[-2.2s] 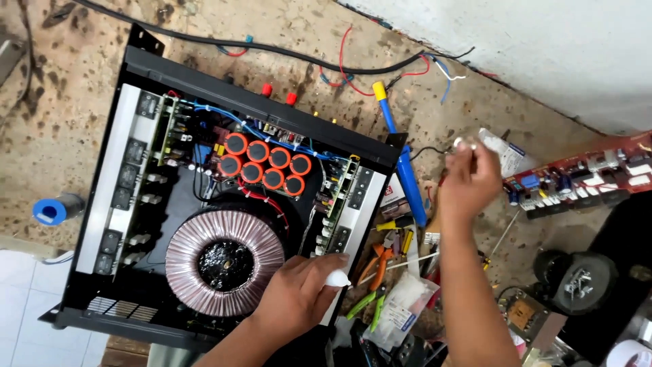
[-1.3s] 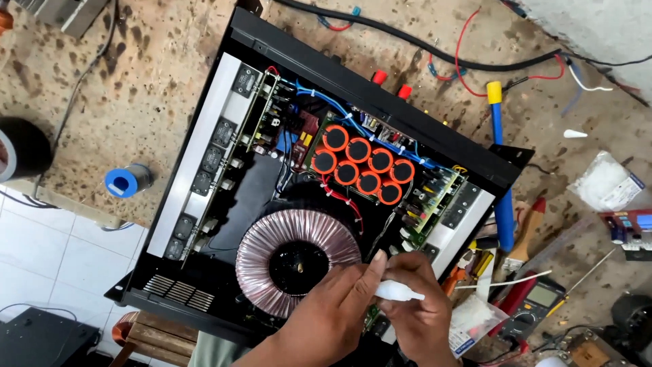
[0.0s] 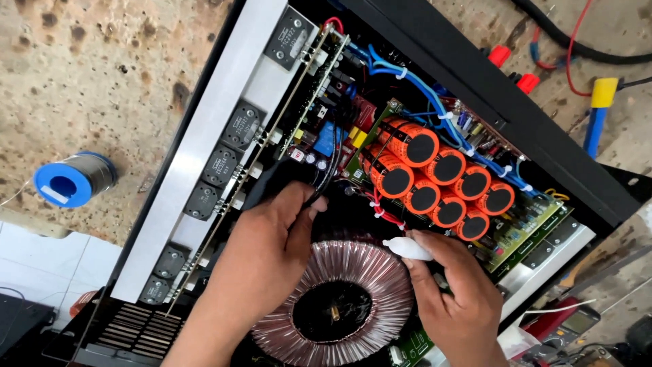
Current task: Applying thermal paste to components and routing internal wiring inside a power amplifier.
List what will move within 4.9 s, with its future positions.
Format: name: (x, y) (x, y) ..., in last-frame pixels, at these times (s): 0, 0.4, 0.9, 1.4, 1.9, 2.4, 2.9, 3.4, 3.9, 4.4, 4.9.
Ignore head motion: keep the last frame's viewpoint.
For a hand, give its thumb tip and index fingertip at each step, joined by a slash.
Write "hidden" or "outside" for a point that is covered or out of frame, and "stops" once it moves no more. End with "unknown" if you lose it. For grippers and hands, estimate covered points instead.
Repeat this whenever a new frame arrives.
small white squeeze bottle: (410, 248) (404, 243) (389, 231) (380, 224) (376, 218) (372, 218) (382, 221) (398, 234) outside outside outside
left hand: (313, 214)/(315, 220) (309, 214)/(314, 210) (307, 217)/(313, 209) (305, 216)/(312, 208) (303, 217)/(312, 210) (303, 217)/(315, 207) (304, 215)/(315, 205) (310, 211)/(315, 209) (309, 207)/(316, 202) (324, 202)/(328, 201) (322, 202)/(322, 198)
right hand: (409, 260)/(420, 235) (410, 255)/(421, 234) (402, 246)/(404, 224) (400, 243)/(394, 217) (399, 243)/(388, 214) (402, 242)/(384, 215) (399, 242)/(396, 215) (405, 251)/(416, 226) outside outside outside

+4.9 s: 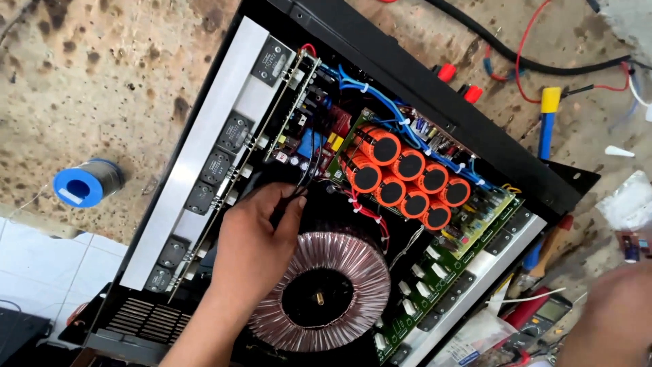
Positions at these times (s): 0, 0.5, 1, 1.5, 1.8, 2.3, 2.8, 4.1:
pair of black wires: (304, 181) (312, 182) (315, 189) (312, 184) (311, 180) (311, 178) (313, 180) (308, 175)
left hand: (301, 201)/(302, 197) (292, 214)/(317, 205) (312, 213)/(319, 207) (311, 214)/(316, 205) (306, 211)/(314, 202) (304, 207)/(312, 197) (300, 214)/(317, 206) (301, 202)/(302, 191)
right hand: (614, 254)/(597, 250) (373, 262)/(373, 251) (371, 259)/(371, 247) (372, 261)/(369, 245) (372, 261)/(369, 247) (371, 260)/(369, 246) (369, 247)/(365, 228) (341, 255)/(341, 224)

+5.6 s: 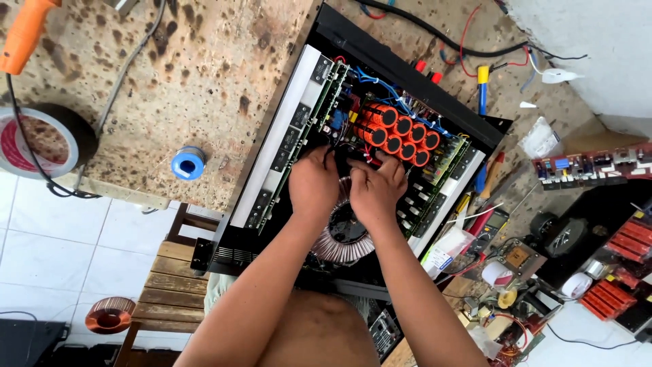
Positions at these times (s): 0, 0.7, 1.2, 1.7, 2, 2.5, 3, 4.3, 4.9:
left hand: (330, 154)/(330, 149) (330, 151)/(327, 151) (331, 152)/(329, 151) (332, 155)/(329, 155) (332, 155)/(328, 155) (336, 158)/(325, 158) (331, 154)/(321, 156) (336, 158)/(327, 160) (339, 161)/(326, 167)
right hand: (359, 171)/(347, 164) (357, 181)/(348, 160) (359, 181)/(346, 158) (362, 182)/(348, 159) (368, 182)/(348, 158) (371, 179)/(350, 157) (376, 179)/(357, 157) (394, 212)/(398, 191) (380, 203)/(387, 169)

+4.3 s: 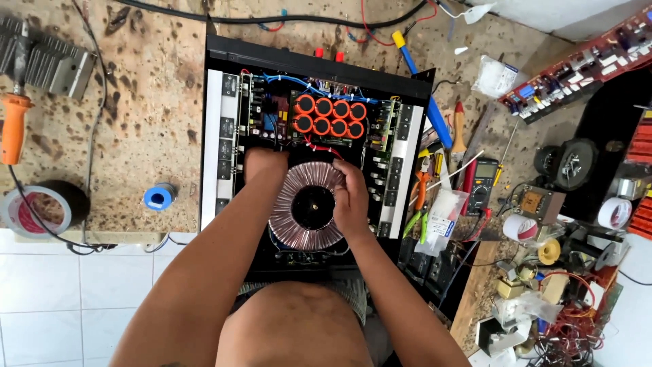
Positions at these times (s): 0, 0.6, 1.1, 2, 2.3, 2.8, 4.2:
left hand: (286, 157)/(281, 162) (286, 158)/(280, 167) (290, 153)/(279, 162) (273, 166)/(270, 160) (276, 159)/(273, 154) (273, 157)/(270, 153) (277, 157)/(282, 155)
right hand: (341, 185)/(336, 164) (320, 179)/(312, 147) (316, 178)/(308, 143) (306, 168)/(297, 138) stops

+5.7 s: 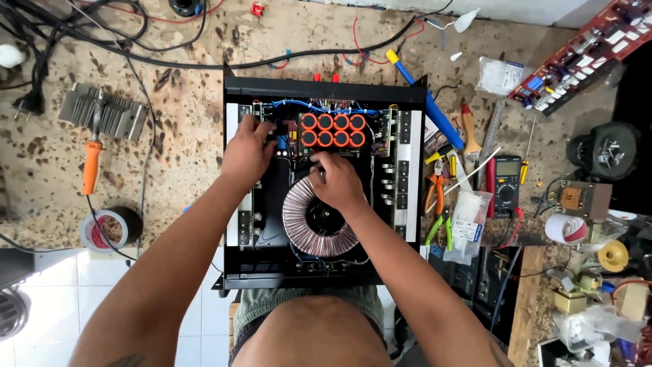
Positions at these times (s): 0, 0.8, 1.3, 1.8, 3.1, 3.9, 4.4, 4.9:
left hand: (272, 144)/(270, 129) (273, 138)/(277, 128) (267, 125)/(274, 120) (232, 117)/(217, 92) (269, 140)/(275, 130) (277, 134)/(286, 138) (278, 130)/(283, 132) (280, 132)/(284, 129)
right hand: (313, 169)/(311, 161) (317, 170)/(311, 159) (292, 173)/(293, 165) (293, 152)/(289, 147) (293, 174)/(296, 163) (287, 174)/(291, 171) (292, 180)/(308, 165) (292, 178)/(307, 163)

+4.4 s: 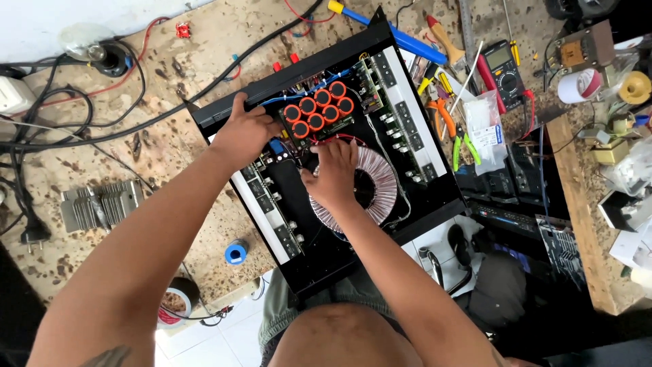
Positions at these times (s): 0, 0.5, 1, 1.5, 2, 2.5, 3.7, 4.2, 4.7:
left hand: (268, 134)/(273, 133) (271, 135)/(272, 130) (275, 151)/(273, 145) (302, 168)/(287, 166) (307, 163)/(298, 170) (303, 165)/(298, 166) (297, 167)/(295, 166) stops
right hand: (305, 173)/(313, 152) (305, 171)/(310, 150) (326, 154)/(323, 156) (334, 152)/(324, 150) (328, 137)/(319, 138) (287, 150)/(285, 143) (280, 140)/(276, 137) (276, 143)/(274, 138) (274, 145)/(274, 139)

